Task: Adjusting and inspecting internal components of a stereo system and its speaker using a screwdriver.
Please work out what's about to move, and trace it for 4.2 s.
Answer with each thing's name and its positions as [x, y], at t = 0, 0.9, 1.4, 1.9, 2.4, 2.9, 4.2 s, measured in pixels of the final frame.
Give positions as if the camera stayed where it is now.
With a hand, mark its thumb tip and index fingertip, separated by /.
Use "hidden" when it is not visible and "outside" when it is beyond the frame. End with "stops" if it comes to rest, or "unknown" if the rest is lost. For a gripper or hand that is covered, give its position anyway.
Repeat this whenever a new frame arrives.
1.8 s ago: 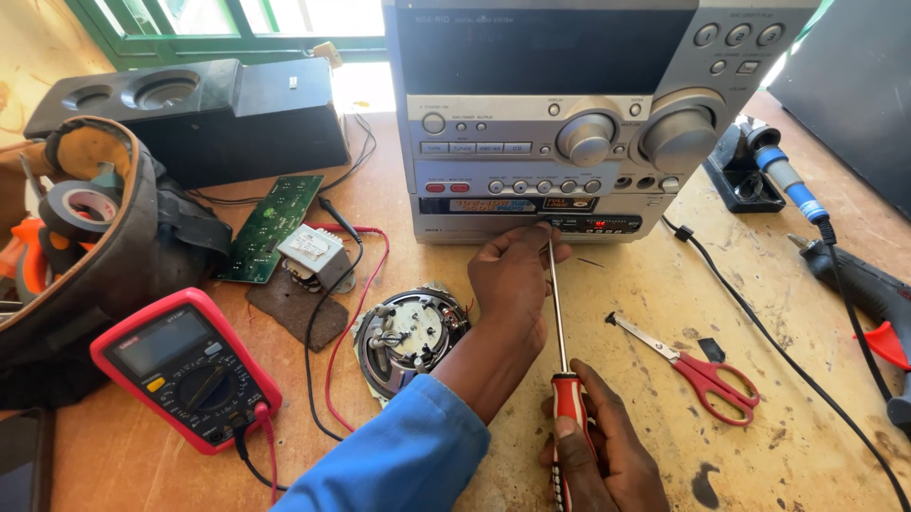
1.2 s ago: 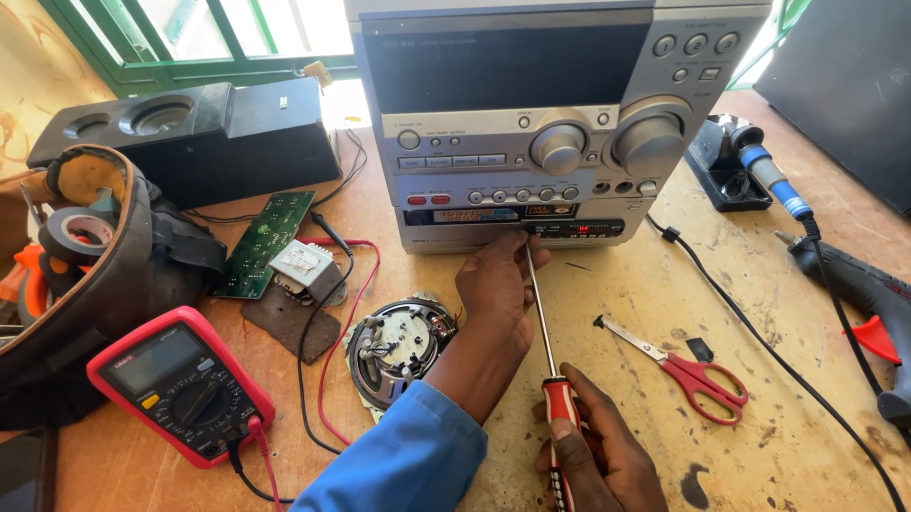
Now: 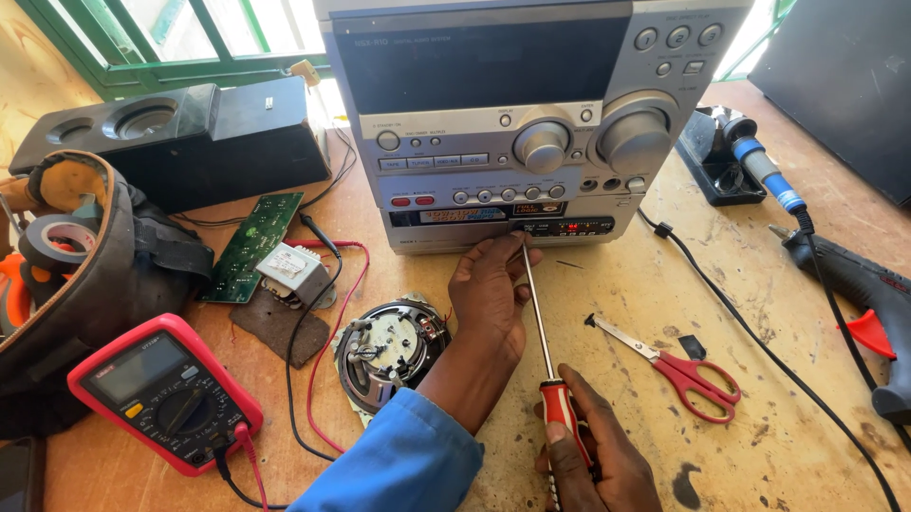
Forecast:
screwdriver with red and white flag-pattern handle: [554, 390] [552, 386] [550, 383] [553, 380] [564, 383] [568, 371] [662, 376]
silver stereo system: [510, 118] [510, 118] [510, 118] [510, 118] [510, 118] [510, 118] [572, 104]
left hand: [520, 234]/[501, 242] [519, 233]/[499, 246] [521, 240]/[492, 244] [521, 255]/[548, 253] [545, 245]/[544, 252] [537, 254]/[554, 257] [477, 149]/[446, 165]
right hand: [553, 417]/[564, 363] [561, 396]/[549, 400] [571, 384]/[530, 399] [577, 388]/[529, 396] [556, 427]/[575, 394] [598, 394]/[534, 377] [666, 416]/[681, 378]

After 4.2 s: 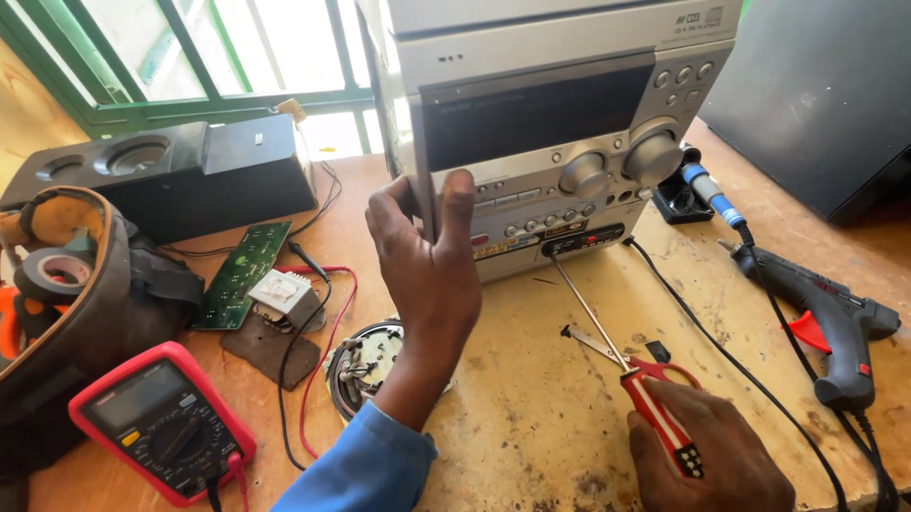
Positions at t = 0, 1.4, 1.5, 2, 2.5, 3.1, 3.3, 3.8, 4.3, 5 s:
screwdriver with red and white flag-pattern handle: [631, 375] [628, 370] [631, 377] [660, 386] [659, 379] [658, 368] [660, 364] [674, 373] [675, 366] [671, 365]
silver stereo system: [538, 139] [532, 134] [536, 139] [552, 146] stops
left hand: [458, 179]/[431, 193] [358, 87]/[387, 103] [360, 100]/[383, 100] [364, 100]/[384, 101] [367, 104]/[396, 108] stops
right hand: [636, 412]/[647, 376] [644, 436]/[635, 386] [644, 448]/[640, 389] [696, 414]/[670, 393] unknown

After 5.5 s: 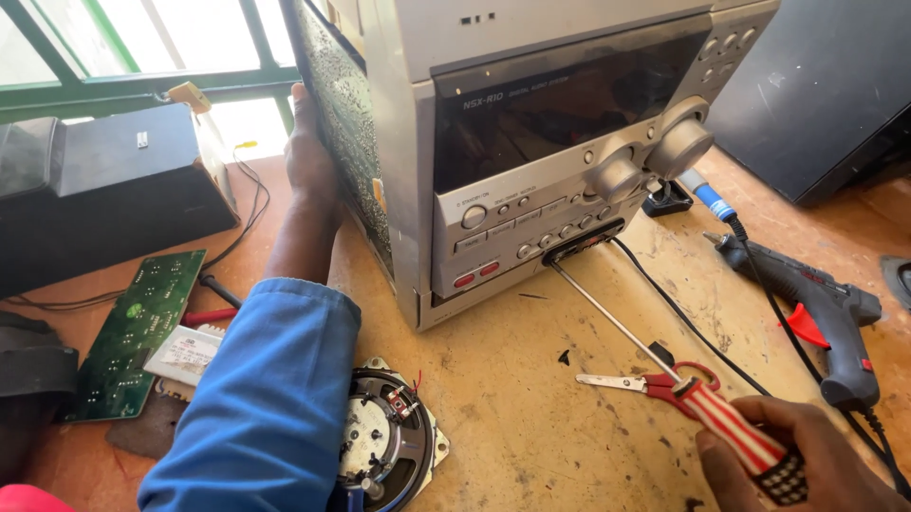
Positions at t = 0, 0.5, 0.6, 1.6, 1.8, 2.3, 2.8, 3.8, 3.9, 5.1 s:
screwdriver with red and white flag-pattern handle: [683, 385] [666, 390] [669, 392] [665, 391] [665, 391] [676, 388] stops
left hand: [297, 86]/[326, 103] [291, 84]/[314, 102] [293, 86]/[317, 96] [290, 86]/[313, 97] [291, 86]/[311, 96] [289, 86]/[310, 94] [291, 88]/[310, 100] [290, 88]/[322, 100] [290, 89]/[325, 99] [287, 89]/[326, 88]
right hand: [700, 434]/[742, 408] [696, 448]/[695, 421] [682, 457]/[714, 428] unknown

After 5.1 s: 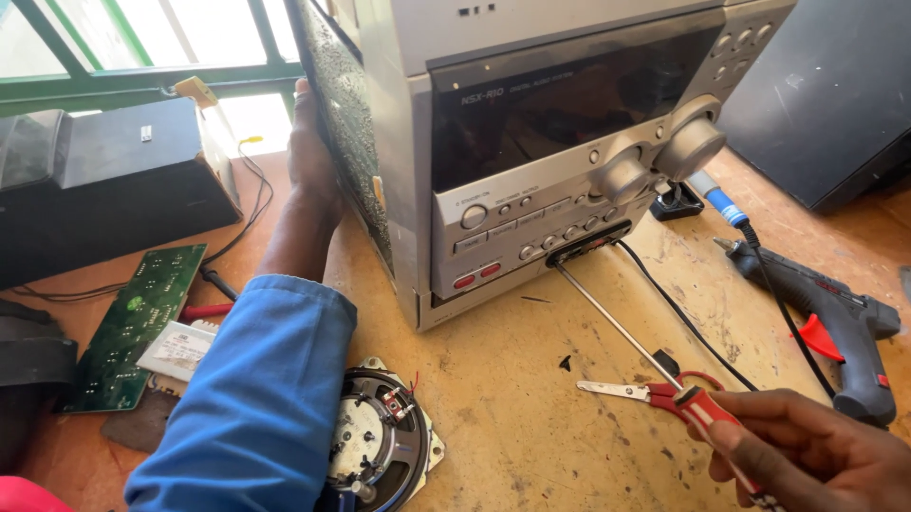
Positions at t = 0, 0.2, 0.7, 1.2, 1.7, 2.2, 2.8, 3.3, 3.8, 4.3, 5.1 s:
screwdriver with red and white flag-pattern handle: [685, 394] [685, 394] [685, 388] [674, 390] [691, 430] [699, 429] [743, 366] [738, 364] [744, 355] [778, 374] [695, 217]
silver stereo system: [520, 138] [518, 137] [512, 138] [510, 135] [524, 118] [524, 118] [488, 117] [481, 120] [478, 121] [479, 114] [499, 128]
left hand: [296, 84]/[335, 84] [296, 83]/[331, 84] [296, 81]/[334, 87] [295, 82]/[337, 81] [299, 86]/[311, 83] [309, 95]/[316, 95] [308, 110]/[333, 115] [313, 97]/[341, 100] [300, 101]/[335, 105] [279, 102]/[305, 126] [448, 322]/[418, 310]
right hand: [715, 430]/[702, 409] [731, 414]/[696, 406] [703, 429]/[713, 392] [724, 390]/[685, 374] [734, 455]/[705, 430] [734, 473]/[709, 426] [760, 407]/[755, 361] [751, 407]/[752, 361] [768, 390]/[748, 354] [775, 381]/[739, 394] [623, 251]/[665, 237]

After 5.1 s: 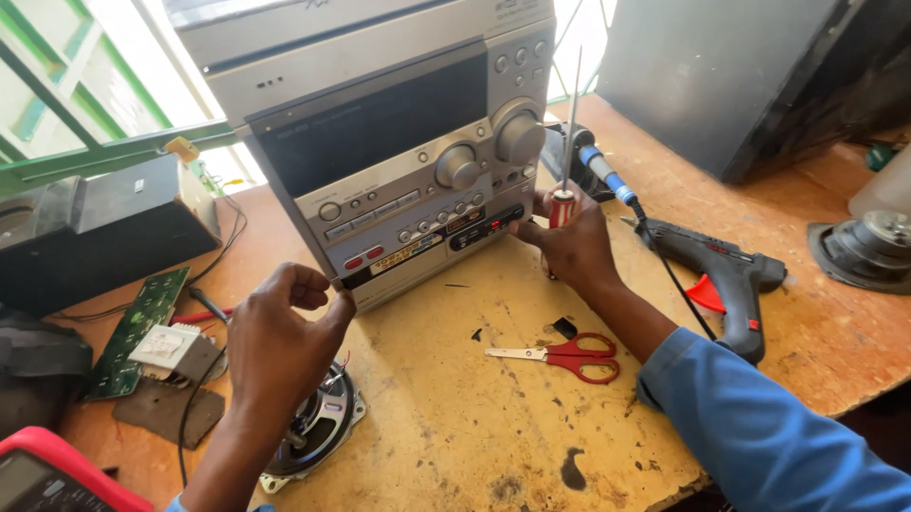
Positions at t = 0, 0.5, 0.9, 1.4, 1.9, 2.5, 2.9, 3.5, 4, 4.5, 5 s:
screwdriver with red and white flag-pattern handle: [564, 195] [559, 202] [546, 218] [542, 220] [543, 219] [550, 221] [550, 222] [551, 226] [511, 205] [514, 194] [524, 204]
silver stereo system: [399, 142] [382, 151] [366, 158] [370, 159] [379, 156] [385, 136] [381, 136] [356, 145] stops
left hand: [346, 298]/[326, 292] [326, 294]/[312, 290] [294, 301]/[287, 290] [295, 296]/[283, 283] [296, 299]/[283, 283] [296, 301]/[289, 296] [297, 303]/[287, 295] [282, 298]/[274, 292] stops
right hand: [510, 231]/[544, 215] [504, 240]/[534, 222] [490, 253]/[521, 233] [485, 250]/[521, 237] [481, 251]/[532, 241] [491, 253]/[533, 244] [494, 253]/[535, 245] [502, 231]/[531, 250] [463, 208]/[486, 154] [459, 196]/[502, 196] [475, 199]/[507, 182]

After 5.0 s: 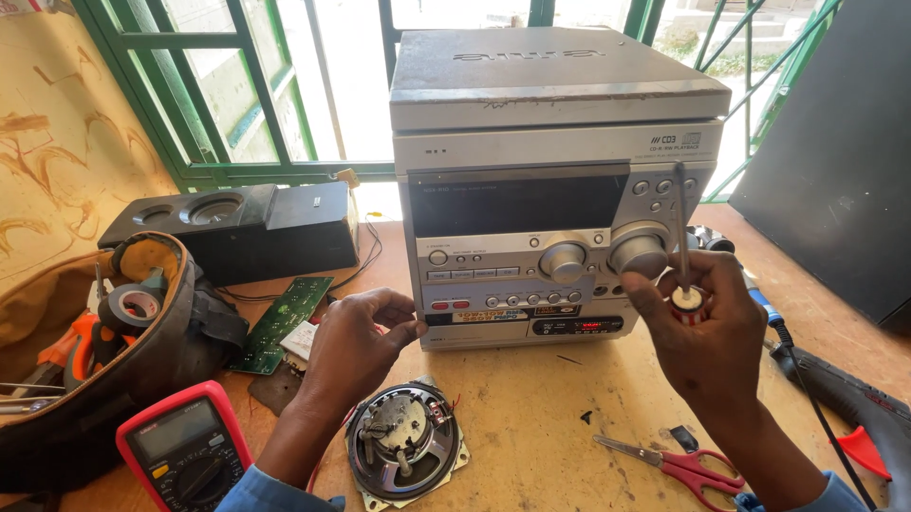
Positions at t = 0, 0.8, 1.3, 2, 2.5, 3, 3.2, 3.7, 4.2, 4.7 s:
screwdriver with red and white flag-pattern handle: [686, 297] [690, 307] [673, 311] [655, 327] stops
right hand: [635, 281]/[669, 272] [660, 305]/[675, 286] [639, 312]/[680, 252] [601, 343]/[643, 303] [597, 329]/[636, 301] [597, 328]/[637, 299] [597, 328]/[635, 299] [593, 332]/[635, 303] [594, 337]/[633, 303] [603, 335]/[634, 303]

